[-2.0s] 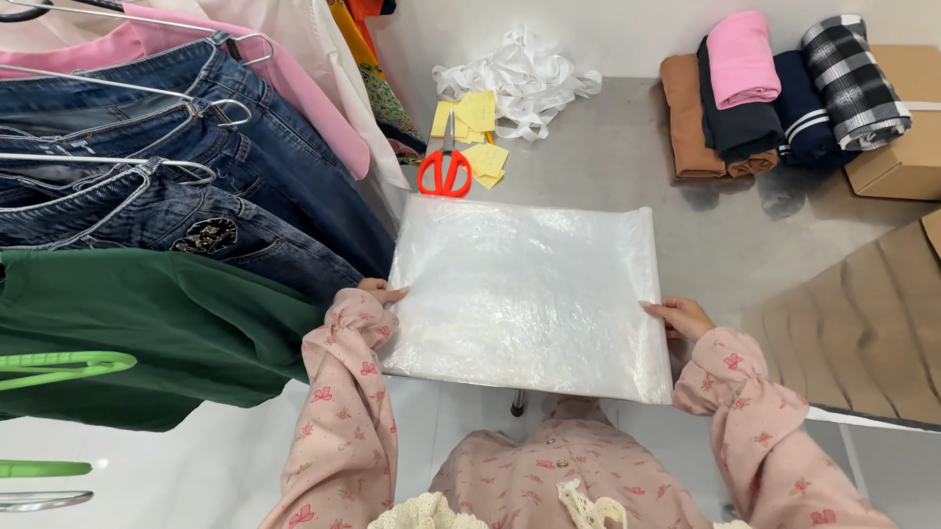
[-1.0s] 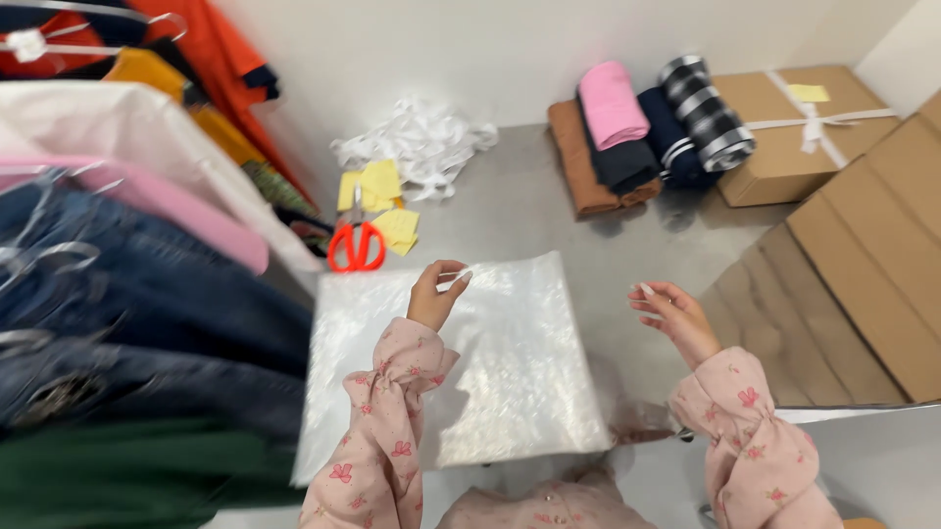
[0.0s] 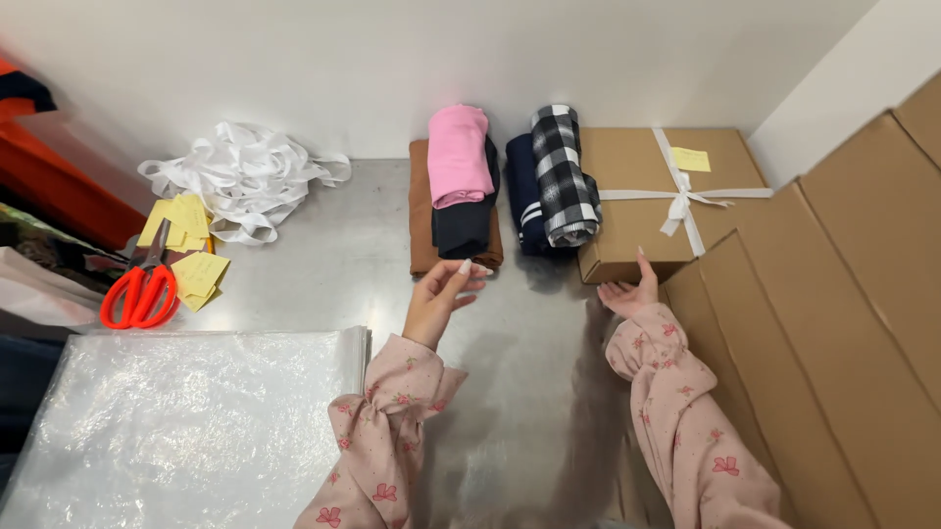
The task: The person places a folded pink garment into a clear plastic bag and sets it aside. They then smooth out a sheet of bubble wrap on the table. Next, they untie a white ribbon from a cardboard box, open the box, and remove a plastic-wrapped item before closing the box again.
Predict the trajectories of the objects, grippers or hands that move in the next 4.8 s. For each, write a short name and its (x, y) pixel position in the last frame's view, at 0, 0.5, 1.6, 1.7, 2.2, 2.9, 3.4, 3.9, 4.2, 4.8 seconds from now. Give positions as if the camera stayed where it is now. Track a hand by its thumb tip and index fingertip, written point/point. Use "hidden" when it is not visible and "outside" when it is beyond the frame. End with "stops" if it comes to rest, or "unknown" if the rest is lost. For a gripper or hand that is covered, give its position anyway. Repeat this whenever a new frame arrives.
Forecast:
brown cardboard mailer box: (669, 198) (672, 193) (689, 191) (686, 190) (678, 190) (651, 147) (539, 133) (276, 338) (266, 438) (298, 435)
white ribbon: (684, 195) (684, 195) (711, 188) (711, 186) (703, 189) (672, 137) (530, 120) (290, 329) (302, 413) (335, 405)
yellow sticky note: (690, 159) (690, 159) (718, 150) (717, 150) (708, 151) (675, 72) (504, 22) (291, 245) (319, 349) (319, 370)
rolled black-and-white plaid garment: (563, 173) (563, 173) (562, 162) (554, 165) (546, 166) hidden hidden (541, 187) stops
left hand: (468, 265)/(476, 265) (486, 263)/(494, 268) (562, 230)/(552, 206) (562, 231)/(549, 209) (557, 227)/(553, 201) (534, 193)/(519, 199) (411, 240)/(428, 237) (96, 412)/(159, 402) (64, 491)/(118, 491) (179, 438)/(146, 413)
right hand: (638, 250)/(623, 283) (631, 232)/(613, 255) (657, 232)/(632, 242) (656, 229)/(631, 239) (658, 233)/(628, 239) (612, 250)/(590, 246) (528, 308)/(542, 283) (526, 345)/(504, 325) (413, 398)/(430, 369) (393, 424)/(399, 387)

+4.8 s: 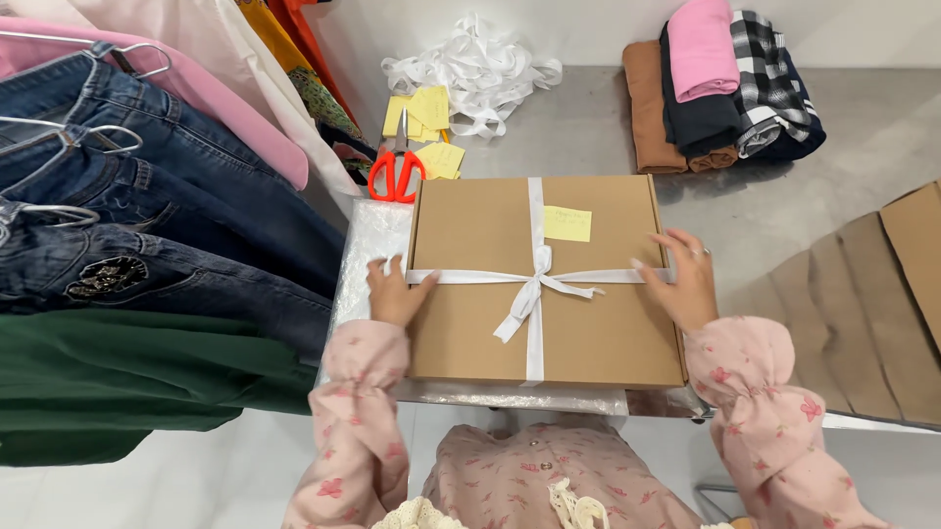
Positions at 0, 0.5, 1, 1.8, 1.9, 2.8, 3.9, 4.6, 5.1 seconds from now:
white ribbon: (540, 279) (540, 279) (540, 279) (540, 279) (540, 279) (556, 264) (621, 268) (628, 251) (634, 242)
yellow sticky note: (566, 223) (570, 230) (494, 138) (445, 151) stops
left hand: (439, 274)/(401, 258) (490, 253)/(488, 249) (437, 221)/(447, 217) (433, 226)/(441, 218) (432, 227)/(442, 219) (467, 239)/(475, 239) (588, 280)/(578, 256) (589, 267)/(563, 245) (501, 250)/(500, 248)
right hand: (639, 270)/(650, 236) (569, 223)/(579, 215) (505, 134)/(512, 132) (524, 173)/(521, 164) (557, 198)/(551, 190) (623, 246)/(616, 240) (670, 240)/(668, 227) (673, 218)/(654, 255) (731, 210)/(726, 243)

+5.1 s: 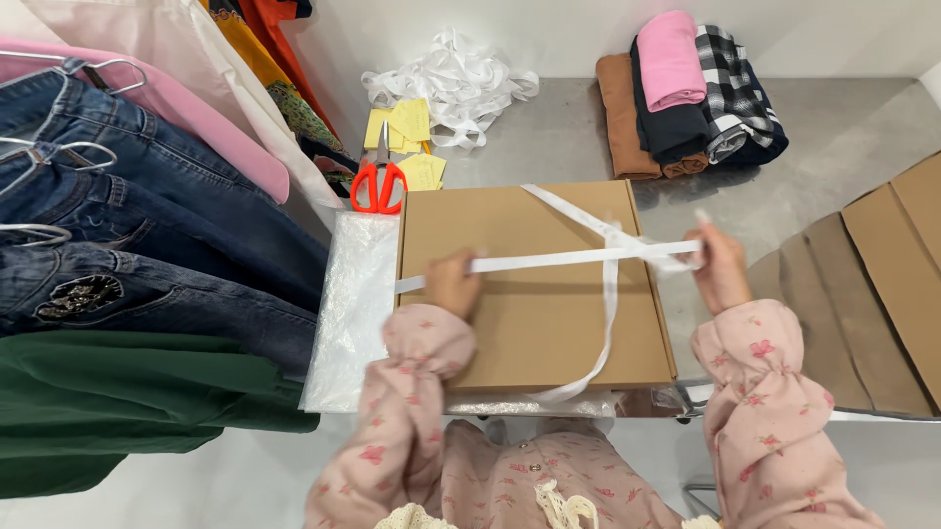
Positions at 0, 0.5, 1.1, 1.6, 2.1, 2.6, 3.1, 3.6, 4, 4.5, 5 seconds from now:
brown cardboard mailer box: (529, 282) (529, 282) (529, 282) (529, 282) (509, 278) (510, 266) (512, 261) (523, 269) (531, 279) (559, 306) (551, 301)
white ribbon: (610, 253) (584, 288) (579, 317) (570, 337) (561, 326) (564, 294) (584, 313) (603, 325) (607, 334) (598, 359) (628, 346)
left hand: (479, 265)/(478, 263) (357, 279)/(379, 295) (349, 321)/(371, 350) (407, 388)/(416, 386) (427, 376)/(430, 370) (561, 343)/(552, 352) (646, 357)/(635, 354) (670, 398)/(658, 347) (538, 350)/(501, 361) (561, 344)/(523, 367) (547, 333)/(511, 366)
right hand: (701, 220)/(697, 252) (672, 265)/(675, 282) (728, 265)/(730, 284) (660, 356)/(654, 358) (649, 357)/(657, 377) (657, 325)/(658, 347) (656, 324)/(642, 334) (640, 351)/(651, 334) (648, 350)/(658, 335) (571, 354)/(579, 336) (653, 329)/(648, 328)

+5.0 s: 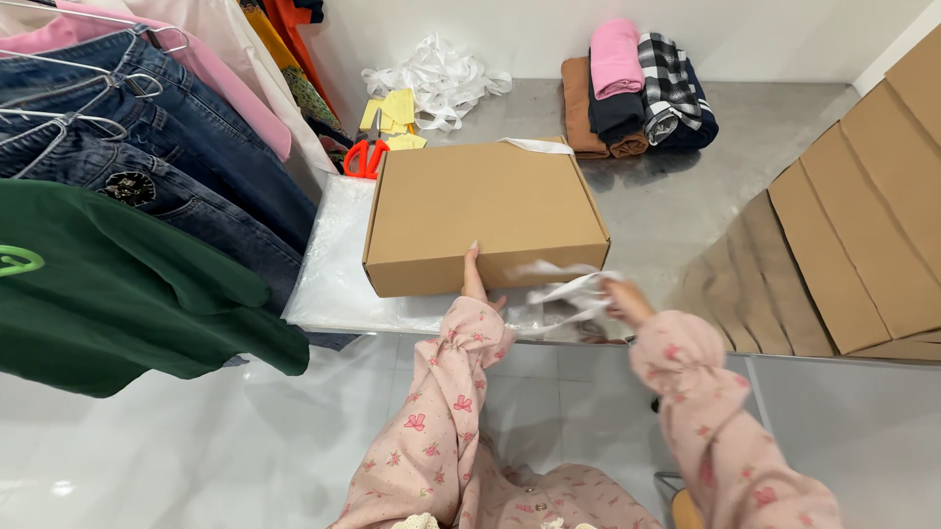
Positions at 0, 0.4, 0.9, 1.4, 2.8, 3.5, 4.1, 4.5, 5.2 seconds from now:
white ribbon: (573, 291) (707, 236) (662, 235) (672, 235) (683, 236) (663, 253) (645, 241) (670, 250) (677, 222)
left hand: (476, 233)/(463, 285) (464, 240)/(461, 283) (461, 263)/(463, 296) (472, 220)/(473, 224) (483, 205)/(485, 209) (469, 211)/(470, 216) (473, 220)/(473, 224) (615, 278)/(609, 258) (609, 257)/(608, 251)
right hand: (599, 281)/(598, 285) (729, 244)/(739, 232) (635, 270)/(639, 246) (602, 228)/(600, 214) (578, 167)/(584, 157) (700, 224)/(708, 223) (633, 277)/(643, 239) (685, 237)/(689, 241) (701, 203)/(689, 202)

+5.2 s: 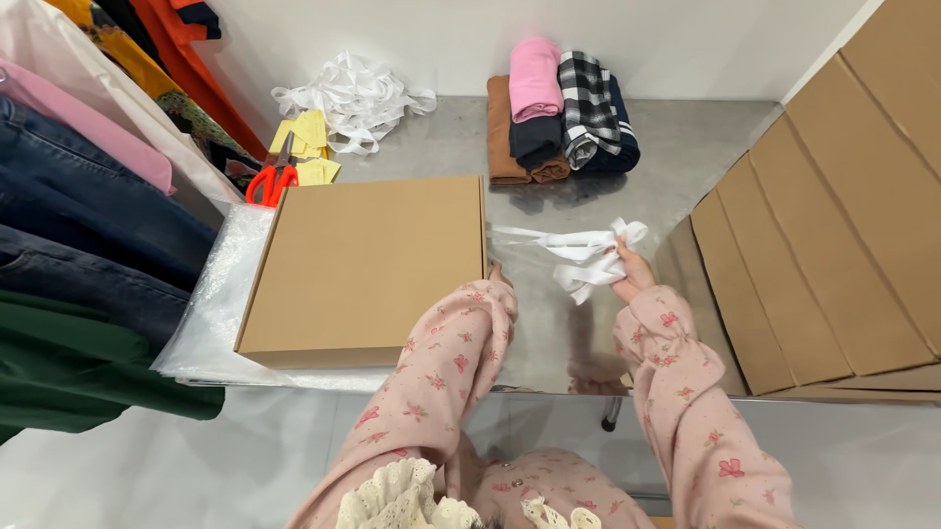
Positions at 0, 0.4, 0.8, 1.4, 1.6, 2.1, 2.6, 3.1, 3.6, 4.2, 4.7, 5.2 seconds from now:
brown cardboard mailer box: (372, 267) (372, 259) (378, 273) (378, 273) (378, 273) (378, 273) (378, 273) (378, 273) (373, 278) (448, 287) (553, 290) (565, 279)
white ribbon: (595, 254) (641, 249) (602, 268) (450, 230) (417, 173) (377, 88) (372, 103) stops
stack of clear plastic bags: (213, 297) (213, 297) (213, 297) (213, 297) (213, 297) (213, 297) (213, 297) (213, 297) (213, 297) (213, 297) (297, 310) (303, 307)
left hand: (513, 300)/(515, 292) (506, 298)/(508, 289) (562, 300)/(558, 232) (435, 192)/(429, 190) (383, 176)/(372, 160) (283, 156)/(289, 156) (297, 165)/(304, 165) (261, 182)/(264, 181) (267, 267)/(280, 281) (336, 273)/(350, 282) (425, 271)/(437, 274) (436, 297)/(437, 280)
right hand: (617, 235)/(607, 233) (670, 228)/(661, 220) (616, 237)/(611, 237) (433, 243)/(433, 232) (405, 162)/(421, 155) (371, 53)/(379, 63) (381, 98)/(401, 99) (393, 114)/(396, 115) (495, 252)/(503, 257) (559, 285)/(557, 294) (659, 291)/(648, 296) (668, 261)/(656, 275)

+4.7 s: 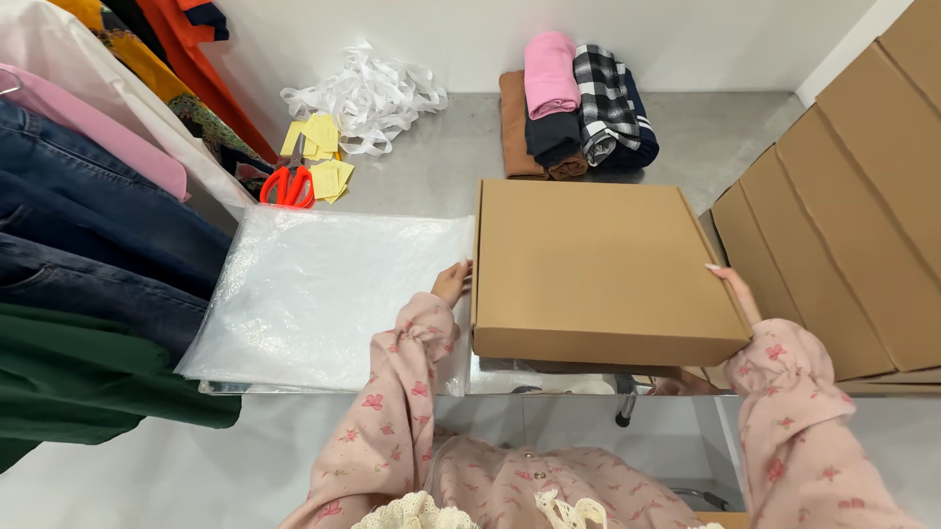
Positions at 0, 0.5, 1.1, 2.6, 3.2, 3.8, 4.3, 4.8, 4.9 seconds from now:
brown cardboard mailer box: (595, 270) (609, 259) (608, 255) (639, 266) (630, 172) stops
left hand: (467, 255)/(476, 258) (475, 282)/(476, 265) (471, 257)/(478, 293) (499, 275)/(494, 249) (515, 127)/(500, 142) (509, 157)/(506, 156) (551, 242)/(513, 234) (540, 222)/(494, 238) (527, 234)/(483, 253)
right hand: (709, 266)/(694, 273) (718, 236)/(701, 251) (740, 229)/(726, 244) (728, 294)/(728, 298) (769, 204)/(763, 214) (742, 208)/(738, 219) (675, 267)/(692, 235) (652, 275)/(677, 256) (652, 272)/(675, 258)

